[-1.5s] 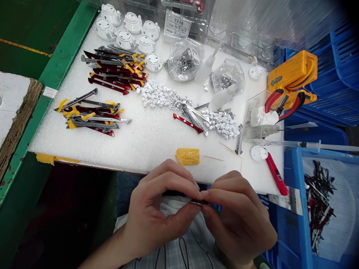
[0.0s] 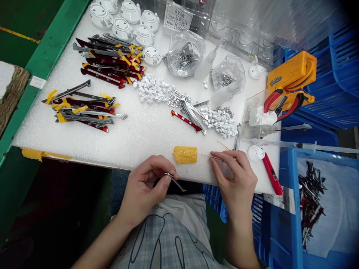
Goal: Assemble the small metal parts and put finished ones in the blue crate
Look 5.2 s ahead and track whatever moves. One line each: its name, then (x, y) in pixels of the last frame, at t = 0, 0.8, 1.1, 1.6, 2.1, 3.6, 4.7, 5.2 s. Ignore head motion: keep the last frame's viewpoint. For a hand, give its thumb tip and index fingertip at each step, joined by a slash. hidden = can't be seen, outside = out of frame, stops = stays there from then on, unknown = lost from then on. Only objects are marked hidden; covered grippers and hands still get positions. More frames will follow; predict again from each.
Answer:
slim dark metal part: (176, 182) (174, 175) stops
wooden toothpick: (212, 157) (189, 153) (194, 155) (190, 168) (185, 168) (194, 169) (217, 150) (217, 150)
long thin metal applicator rod: (285, 130) (285, 130) (285, 130) (285, 130) (285, 130) (285, 130) (285, 131) (230, 164)
left hand: (172, 174)/(171, 179) (176, 172)/(172, 173) (175, 172)/(173, 172) (177, 170)/(175, 171) (178, 169)/(174, 172) (175, 170)/(176, 171) (177, 170)/(173, 170) (178, 171)/(173, 171)
right hand: (214, 156)/(210, 155) (194, 153)/(188, 157) (197, 152)/(192, 156) (194, 163)/(187, 168) (191, 163)/(184, 170) (197, 162)/(192, 169) (291, 121)/(285, 132) (262, 155)/(250, 164)

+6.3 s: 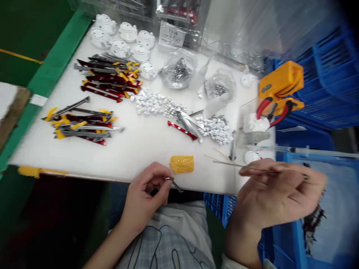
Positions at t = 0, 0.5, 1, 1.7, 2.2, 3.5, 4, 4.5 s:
slim dark metal part: (174, 184) (176, 186) (177, 194) (188, 214) (194, 205) (178, 197) (174, 186) (176, 187)
wooden toothpick: (213, 158) (213, 158) (213, 158) (213, 158) (213, 158) (213, 157) (202, 163) (189, 162)
long thin metal applicator rod: (258, 169) hidden hidden hidden (285, 143) hidden hidden hidden
left hand: (174, 181)/(171, 182) (170, 178)/(172, 183) (171, 186)/(171, 195) (191, 209)/(191, 226) (184, 198)/(191, 202) (178, 192)/(188, 201) (176, 182)/(184, 190) (176, 182)/(184, 190)

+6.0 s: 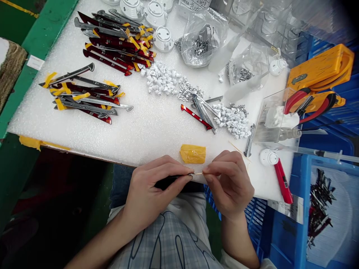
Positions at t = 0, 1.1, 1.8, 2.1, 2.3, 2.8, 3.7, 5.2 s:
wooden toothpick: (202, 173) (204, 172) (205, 172) (203, 172) (201, 172) (202, 172) (219, 160) (205, 171)
right hand: (205, 168)/(201, 173) (206, 168)/(204, 172) (207, 168)/(204, 173) (205, 168)/(202, 172) (203, 167)/(201, 173) (205, 167)/(203, 172) (220, 159)/(216, 163) (207, 167)/(203, 171)

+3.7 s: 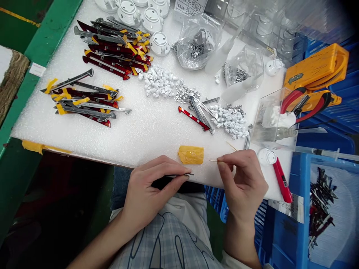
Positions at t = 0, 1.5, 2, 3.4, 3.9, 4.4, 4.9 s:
wooden toothpick: (217, 161) (203, 172) (200, 172) (214, 160) stops
long thin metal applicator rod: (306, 132) hidden hidden (358, 158) (231, 164) (237, 165) outside
left hand: (181, 170)/(192, 179) (179, 170)/(189, 178) (180, 169)/(189, 177) (179, 168)/(190, 177) (180, 168)/(191, 176) (179, 169)/(190, 177) (173, 168)/(184, 174)
right hand: (217, 159)/(214, 163) (204, 168)/(200, 172) (203, 168)/(197, 172) (306, 125)/(295, 128) (256, 156)/(246, 161) (270, 157)/(258, 164) outside

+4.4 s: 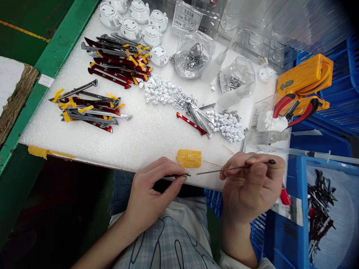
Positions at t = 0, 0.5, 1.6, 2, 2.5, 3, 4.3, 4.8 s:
slim dark metal part: (177, 176) (176, 173) (192, 210) (196, 210) (198, 197) (210, 206) hidden hidden
long thin metal applicator rod: (236, 168) outside (301, 137) stops
left hand: (179, 172)/(190, 180) (173, 172)/(184, 177) (204, 197)/(208, 215) (202, 196)/(208, 215) (181, 186)/(192, 197) (188, 190)/(197, 199) (202, 192)/(208, 201) (190, 120)/(191, 124)
right hand: (263, 160)/(253, 167) outside (190, 205)/(189, 208) (191, 206)/(188, 210) (200, 194)/(204, 204) (203, 206)/(201, 210) unknown

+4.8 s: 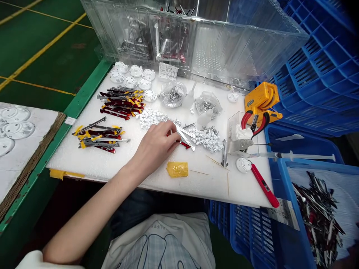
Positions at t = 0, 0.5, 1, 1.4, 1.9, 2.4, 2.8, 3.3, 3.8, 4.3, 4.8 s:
slim red metal part: (181, 143) (185, 178) (182, 198) (180, 205) (184, 196) (193, 201) (192, 205) (189, 202) (175, 207) (174, 211) (176, 217)
left hand: (176, 138)/(178, 142) (178, 172)/(184, 182) (176, 193)/(179, 199) (178, 200)/(179, 203) (171, 191)/(174, 197) (173, 193)/(177, 198) (169, 196)/(174, 202) (172, 194)/(172, 201) (184, 201)/(184, 204) (189, 209)/(181, 214) (191, 208)/(179, 222)

